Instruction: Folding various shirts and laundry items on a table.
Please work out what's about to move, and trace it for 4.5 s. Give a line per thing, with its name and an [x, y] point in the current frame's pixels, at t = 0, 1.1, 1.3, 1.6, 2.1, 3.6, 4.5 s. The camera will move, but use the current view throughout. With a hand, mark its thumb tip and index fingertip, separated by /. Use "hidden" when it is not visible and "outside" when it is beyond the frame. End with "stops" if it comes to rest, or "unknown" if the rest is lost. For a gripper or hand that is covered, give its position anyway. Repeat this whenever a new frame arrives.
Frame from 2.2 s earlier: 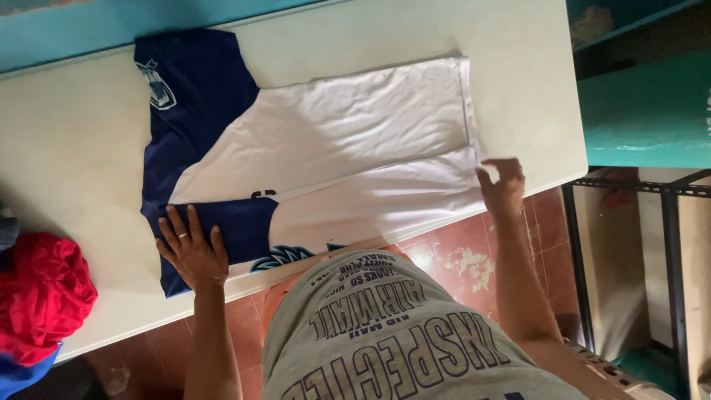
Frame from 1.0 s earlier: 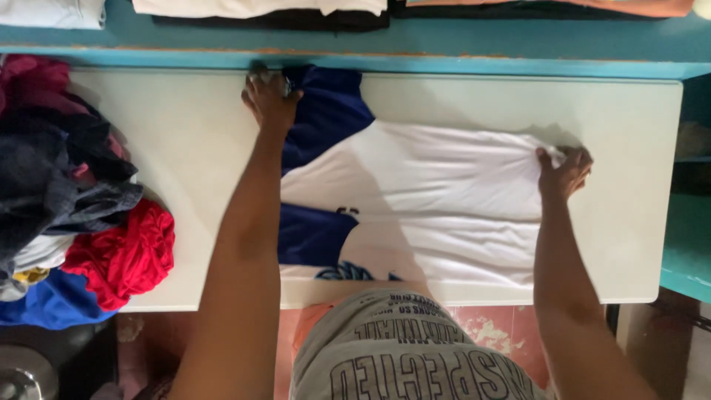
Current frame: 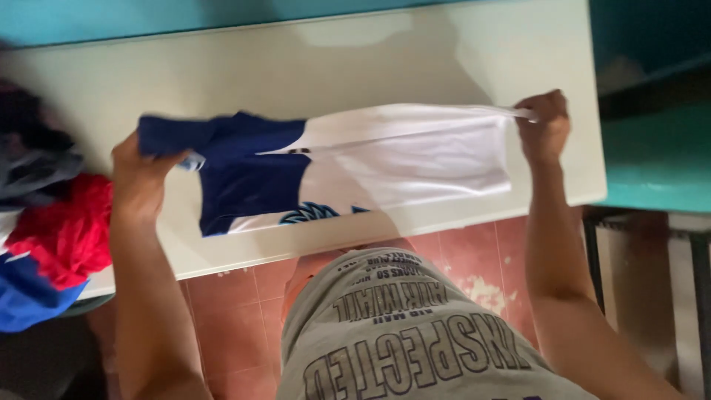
white and navy phoenix jersey: [350, 161] [348, 178] [342, 183] [355, 185] [362, 187] [369, 185] [368, 185]
left hand: [190, 153]/[178, 135] [218, 248]/[221, 230] [204, 237]/[204, 217] [195, 180]/[195, 176] [205, 147]/[197, 156] [279, 165]/[263, 139] [274, 164]/[259, 139]
right hand: [523, 116]/[521, 110] [503, 187]/[493, 177] [501, 174]/[492, 159] [472, 158]/[490, 143] [492, 163]/[513, 149] [519, 188]/[530, 192] [529, 192]/[534, 193]

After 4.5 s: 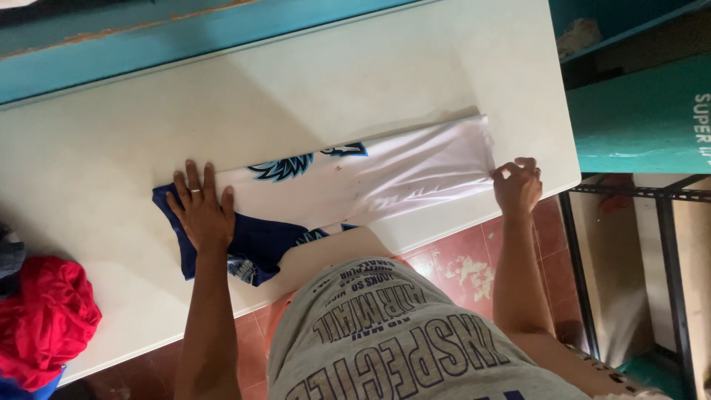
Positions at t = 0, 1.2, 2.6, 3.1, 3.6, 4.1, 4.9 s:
white and navy phoenix jersey: [331, 191] [336, 162] [346, 164] [351, 162] [334, 162] [339, 156] [342, 163]
left hand: [229, 187]/[208, 164] [246, 262]/[247, 252] [216, 195]/[204, 193] [183, 174]/[179, 179] [242, 184]/[216, 164] [159, 176]/[159, 174] [174, 165]/[152, 158]
right hand: [494, 171]/[499, 171] [296, 233]/[272, 208] [286, 165]/[286, 140] [260, 222]/[242, 199] [295, 206]/[282, 187] [467, 154]/[459, 147] [464, 157]/[460, 151]

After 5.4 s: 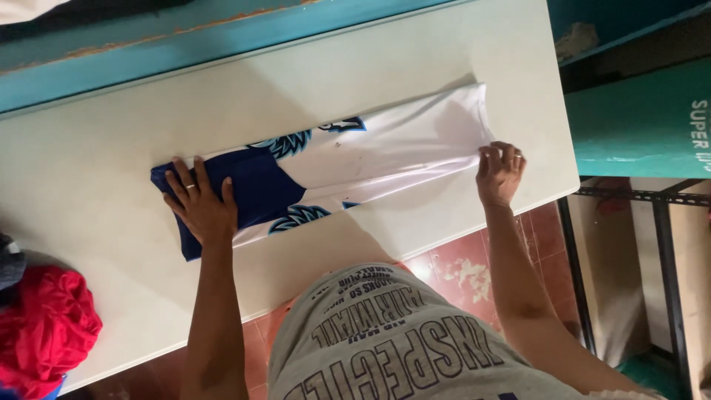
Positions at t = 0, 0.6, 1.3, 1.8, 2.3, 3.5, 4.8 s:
white and navy phoenix jersey: [328, 169] [332, 170] [317, 174] [281, 184] [269, 187] [272, 183] [280, 183]
left hand: [227, 177]/[197, 158] [229, 175]/[197, 155] [240, 180]/[252, 163] [244, 189]/[260, 182] [196, 198]/[210, 195] [197, 195]/[203, 188] [239, 179]/[203, 160]
right hand: [481, 153]/[481, 152] [474, 126]/[497, 116] [409, 151]/[410, 139] [344, 190]/[340, 170] [348, 186]/[351, 166] [335, 133]/[337, 120] [331, 153]/[344, 122]

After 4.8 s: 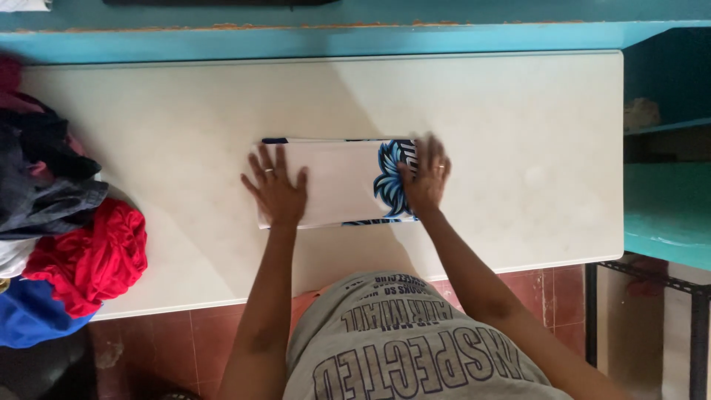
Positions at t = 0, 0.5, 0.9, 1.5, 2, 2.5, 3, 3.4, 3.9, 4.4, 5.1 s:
white and navy phoenix jersey: [342, 182] [337, 180] [312, 195] [315, 173] [334, 179] [356, 187] [351, 191] [349, 198] [354, 214] [405, 104] outside
left hand: [307, 170]/[281, 146] [314, 191]/[307, 196] [321, 185]/[308, 187] [267, 149]/[284, 148] [241, 182]/[260, 174] [297, 206]/[291, 197] [298, 217]/[295, 206] [299, 225]/[295, 213] [292, 229]/[290, 221] [309, 100]/[304, 87] outside
right hand: [395, 166]/[414, 141] [399, 164]/[411, 161] [308, 254]/[306, 249] [396, 204]/[386, 204] [428, 189]/[427, 182] [422, 206]/[434, 204] [414, 197]/[427, 193] [412, 196]/[423, 193] [430, 198]/[430, 198] [522, 117]/[519, 114] outside

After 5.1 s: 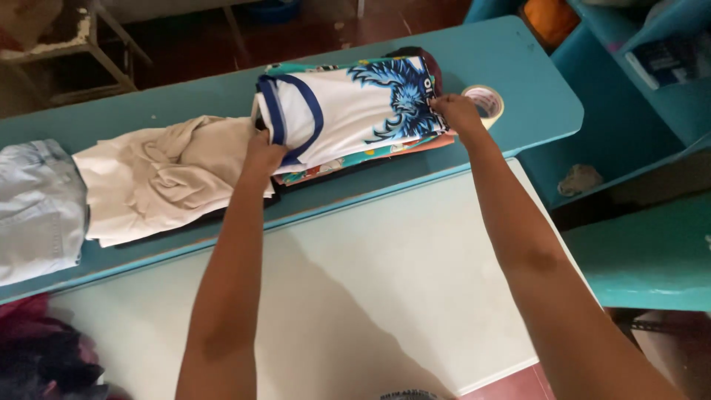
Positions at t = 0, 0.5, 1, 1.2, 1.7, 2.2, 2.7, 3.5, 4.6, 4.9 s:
white and navy phoenix jersey: [347, 111] [345, 108] [348, 121] [351, 122] [347, 124] [345, 128] [341, 125] stops
left hand: [286, 146]/[285, 135] [271, 120]/[272, 107] [283, 146]/[283, 136] [288, 149]/[287, 142] [283, 137]/[280, 135] [286, 146]/[280, 135] [288, 145]/[279, 134] [275, 115]/[278, 108] [286, 147]/[277, 140] [275, 152]/[260, 141]
right hand: [430, 102]/[433, 107] [437, 83]/[440, 88] [436, 107]/[440, 110] [431, 110]/[434, 115] [429, 103]/[434, 106] [426, 109]/[433, 114] [409, 111]/[423, 111] [428, 90]/[441, 95] [400, 107]/[413, 88] [359, 138]/[358, 120]

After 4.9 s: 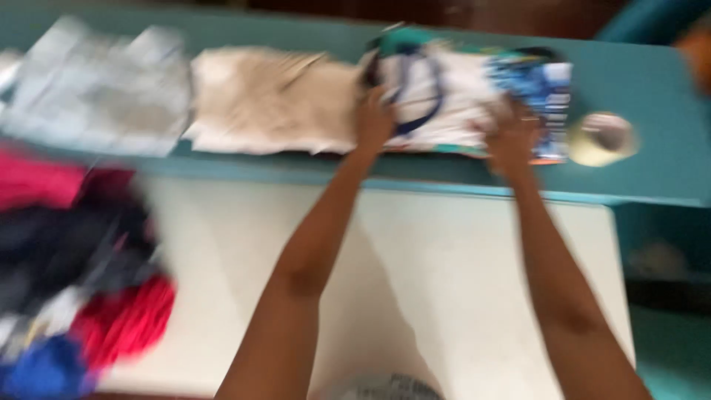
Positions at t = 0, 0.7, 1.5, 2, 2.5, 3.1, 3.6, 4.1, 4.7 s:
white and navy phoenix jersey: [467, 100] [482, 97] [482, 97] [482, 97] [482, 97] hidden hidden hidden hidden
light gray garment: hidden outside [85, 358] [161, 342] [94, 305] [443, 305] [454, 314] [409, 297] [389, 269]
dark plaid garment: [67, 244] [67, 244] [67, 244] [67, 244] [67, 244] [67, 244] [198, 309] [213, 329] [213, 329]
navy garment with white and purple panels: hidden hidden [134, 244] [129, 230] [129, 230] [129, 230] [239, 205] [251, 221] [251, 221]
left hand: [391, 104]/[381, 87] [180, 266]/[152, 245] [179, 322]/[95, 341] [97, 338]/[66, 353] [14, 321]/[40, 312] [361, 295]/[351, 256] [217, 305]/[198, 295] [369, 339]/[349, 308] [331, 274]/[330, 265]
right hand: [479, 123]/[487, 103] [455, 316]/[454, 310] [344, 296]/[338, 289] [400, 294]/[394, 286] [421, 307]/[415, 300] [396, 285]/[383, 278] [399, 289]/[391, 282] [431, 330]/[430, 322] [531, 236]/[530, 233]

